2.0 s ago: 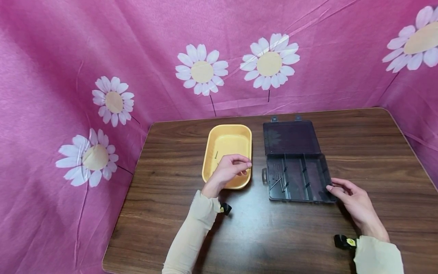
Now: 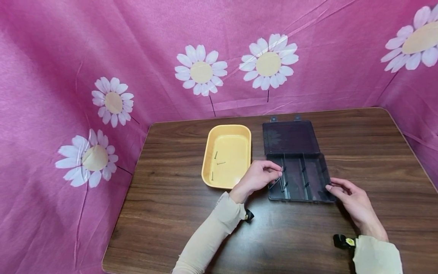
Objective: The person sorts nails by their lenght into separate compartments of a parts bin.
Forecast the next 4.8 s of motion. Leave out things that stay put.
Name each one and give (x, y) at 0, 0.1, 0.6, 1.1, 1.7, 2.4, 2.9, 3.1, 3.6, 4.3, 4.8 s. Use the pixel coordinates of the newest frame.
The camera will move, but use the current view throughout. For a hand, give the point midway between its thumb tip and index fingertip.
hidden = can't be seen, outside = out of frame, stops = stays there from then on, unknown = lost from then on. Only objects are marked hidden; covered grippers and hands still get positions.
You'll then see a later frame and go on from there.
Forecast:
thin silver nail: (281, 170) (283, 171) (288, 174) (292, 176) (294, 178) (304, 193) stops
left hand: (288, 174) (289, 175) (295, 179) (298, 180) (301, 183) (301, 184) (299, 183) (297, 182) (289, 179) (264, 170) (242, 162)

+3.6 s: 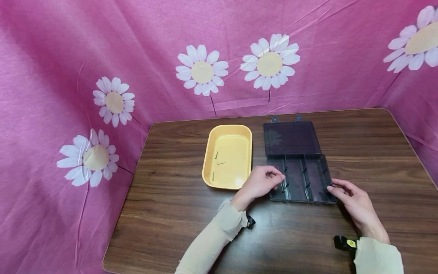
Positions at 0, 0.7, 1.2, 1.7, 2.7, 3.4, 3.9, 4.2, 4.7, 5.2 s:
thin silver nail: (222, 163) (222, 163) hidden hidden (225, 165) (226, 167) (227, 168) (228, 169) stops
left hand: (290, 180) (264, 170) (243, 162) (231, 163) (225, 169) (225, 169) (228, 173) (229, 174) (233, 171) (234, 170)

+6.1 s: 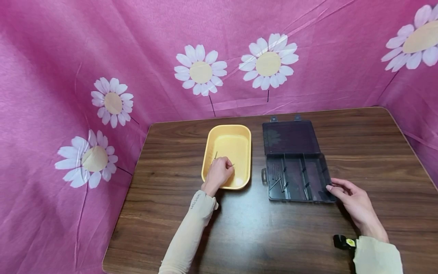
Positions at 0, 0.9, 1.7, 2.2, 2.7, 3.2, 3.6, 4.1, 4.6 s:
thin silver nail: (233, 165) (235, 161) (236, 159) (238, 157) (239, 157) (246, 158) (249, 159) (253, 159) (260, 159)
left hand: (235, 169) (240, 163) (242, 161) (242, 160) (246, 160) (253, 162) (256, 163) (260, 162) (268, 163)

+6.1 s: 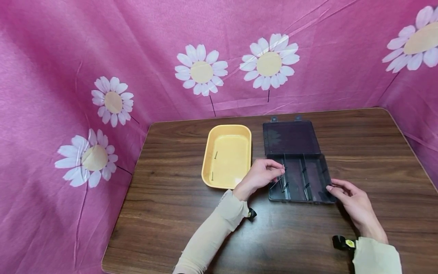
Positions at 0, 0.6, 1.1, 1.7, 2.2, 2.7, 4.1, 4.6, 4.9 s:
thin silver nail: (283, 167) (288, 172) (292, 174) (294, 176) (294, 178) (297, 186) (302, 187) stops
left hand: (291, 172) (296, 177) (300, 179) (301, 182) (302, 184) (302, 182) (260, 168) (240, 170) (235, 175)

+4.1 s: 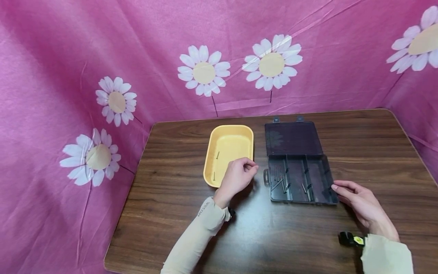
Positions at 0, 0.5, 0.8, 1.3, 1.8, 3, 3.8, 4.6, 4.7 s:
dark metal nail: (214, 176) hidden hidden hidden hidden hidden (234, 171) (239, 168) (240, 167)
left hand: (262, 169) (242, 170) (237, 175) (225, 173) (225, 175) (231, 179) (237, 174) (245, 170) (246, 170)

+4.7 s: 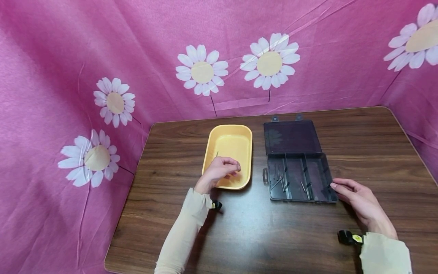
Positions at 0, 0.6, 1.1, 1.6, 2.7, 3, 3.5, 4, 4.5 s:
dark metal nail: (239, 167) (246, 166) (258, 165) (270, 166) (290, 170) (293, 171) (296, 174) (302, 186) (302, 186)
left hand: (245, 169) (252, 167) (265, 168) (277, 169) (297, 175) (300, 176) (304, 179) (301, 178) (291, 174)

